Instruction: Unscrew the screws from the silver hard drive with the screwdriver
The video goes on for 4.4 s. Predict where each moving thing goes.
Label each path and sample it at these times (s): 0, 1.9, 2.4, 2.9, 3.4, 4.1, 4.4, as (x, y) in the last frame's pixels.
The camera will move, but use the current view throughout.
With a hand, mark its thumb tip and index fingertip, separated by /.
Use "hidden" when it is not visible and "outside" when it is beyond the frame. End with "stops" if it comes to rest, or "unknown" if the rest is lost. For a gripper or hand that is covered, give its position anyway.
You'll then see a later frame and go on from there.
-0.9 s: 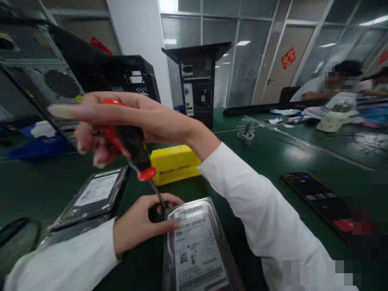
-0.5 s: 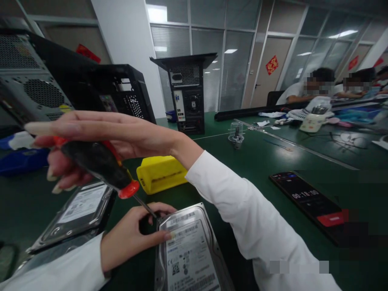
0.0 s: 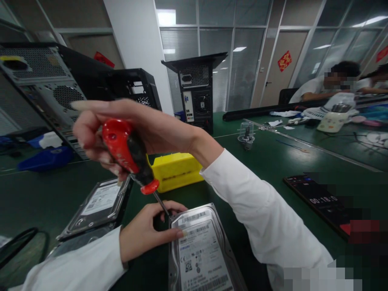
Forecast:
red and black screwdriver: (140, 170) (138, 171) (146, 162) (142, 165) (138, 167) (148, 164) hidden
left hand: (186, 232)/(187, 212) (184, 230)/(186, 211) (185, 231)/(186, 212) (185, 231)/(186, 212) (184, 232)/(186, 212) (159, 214)/(173, 196) (157, 189)/(155, 184)
right hand: (90, 114)/(86, 141) (67, 124)/(81, 154) (104, 144)/(100, 145) unknown

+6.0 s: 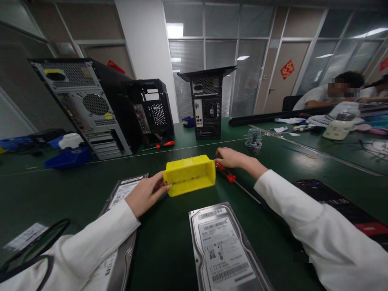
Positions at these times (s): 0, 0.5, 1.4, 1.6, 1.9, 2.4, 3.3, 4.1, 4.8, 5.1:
small metal screw: hidden hidden hidden hidden hidden (200, 201) (196, 231) (194, 263) stops
left hand: (172, 185)/(172, 180) (175, 187)/(176, 179) (173, 187)/(176, 181) (174, 187)/(176, 183) (174, 188)/(175, 187) (195, 214)/(195, 213) (198, 237)/(197, 233) (195, 273)/(193, 263) (193, 275)/(194, 267) (195, 279)/(194, 268)
right hand: (216, 160)/(219, 157) (203, 183)/(205, 175) (203, 183)/(206, 176) (203, 184)/(207, 176) (203, 181)/(206, 175) (202, 203)/(203, 204) (202, 235)/(201, 232) (202, 266)/(196, 261) (207, 264)/(200, 262) (207, 267)/(203, 265)

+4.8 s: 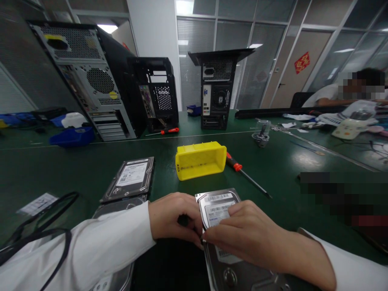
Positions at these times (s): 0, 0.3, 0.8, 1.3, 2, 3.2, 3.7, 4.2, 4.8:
left hand: (200, 249)/(201, 242) (202, 252)/(201, 243) (201, 251)/(200, 243) (201, 242)/(200, 236) (199, 236)/(200, 233) (201, 238)/(200, 235) (199, 251)/(205, 234) (201, 247)/(203, 234) (203, 243)/(206, 236)
right hand: (215, 240)/(208, 238) (215, 242)/(210, 240) (214, 244)/(210, 243) (213, 242)/(208, 242) (210, 235)/(205, 234) (215, 237)/(209, 240) (216, 240)/(209, 242) (223, 203)/(214, 192) (245, 170)/(247, 164)

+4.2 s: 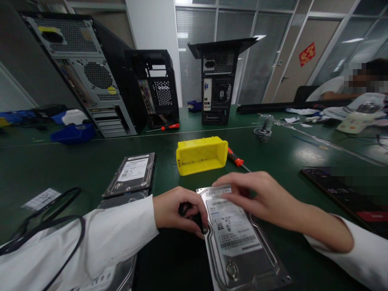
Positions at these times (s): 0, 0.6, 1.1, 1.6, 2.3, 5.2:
red and black screwdriver: (241, 164) (241, 164) (241, 163) (283, 141) hidden hidden
right hand: (224, 197)/(215, 186) (247, 165)/(249, 159) (240, 166)/(239, 163) (277, 128)/(259, 140) (223, 167)/(218, 192) (210, 165)/(208, 155)

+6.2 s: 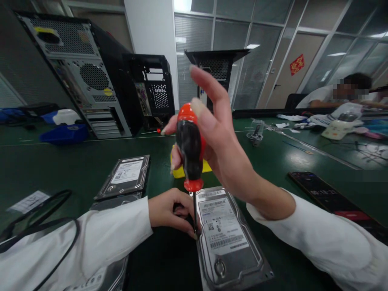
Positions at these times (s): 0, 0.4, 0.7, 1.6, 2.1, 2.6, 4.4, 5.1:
red and black screwdriver: (193, 168) (174, 170) (194, 157) hidden (217, 162) hidden hidden (229, 159)
left hand: (196, 239)/(200, 231) (195, 243)/(201, 233) (197, 235)/(199, 232) (195, 235)/(196, 228) (194, 238)/(196, 229) (194, 241)/(195, 229) (191, 245)/(200, 232) (189, 248)/(202, 221)
right hand: (188, 117)/(178, 76) (175, 131)/(114, 122) unknown

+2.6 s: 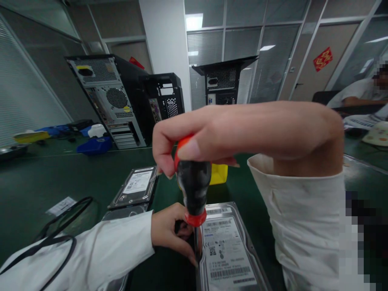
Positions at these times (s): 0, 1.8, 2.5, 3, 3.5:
red and black screwdriver: hidden hidden (200, 201) (198, 193) (194, 192)
left hand: (193, 266)/(196, 250) (188, 271)/(201, 256) (187, 273)/(203, 243) stops

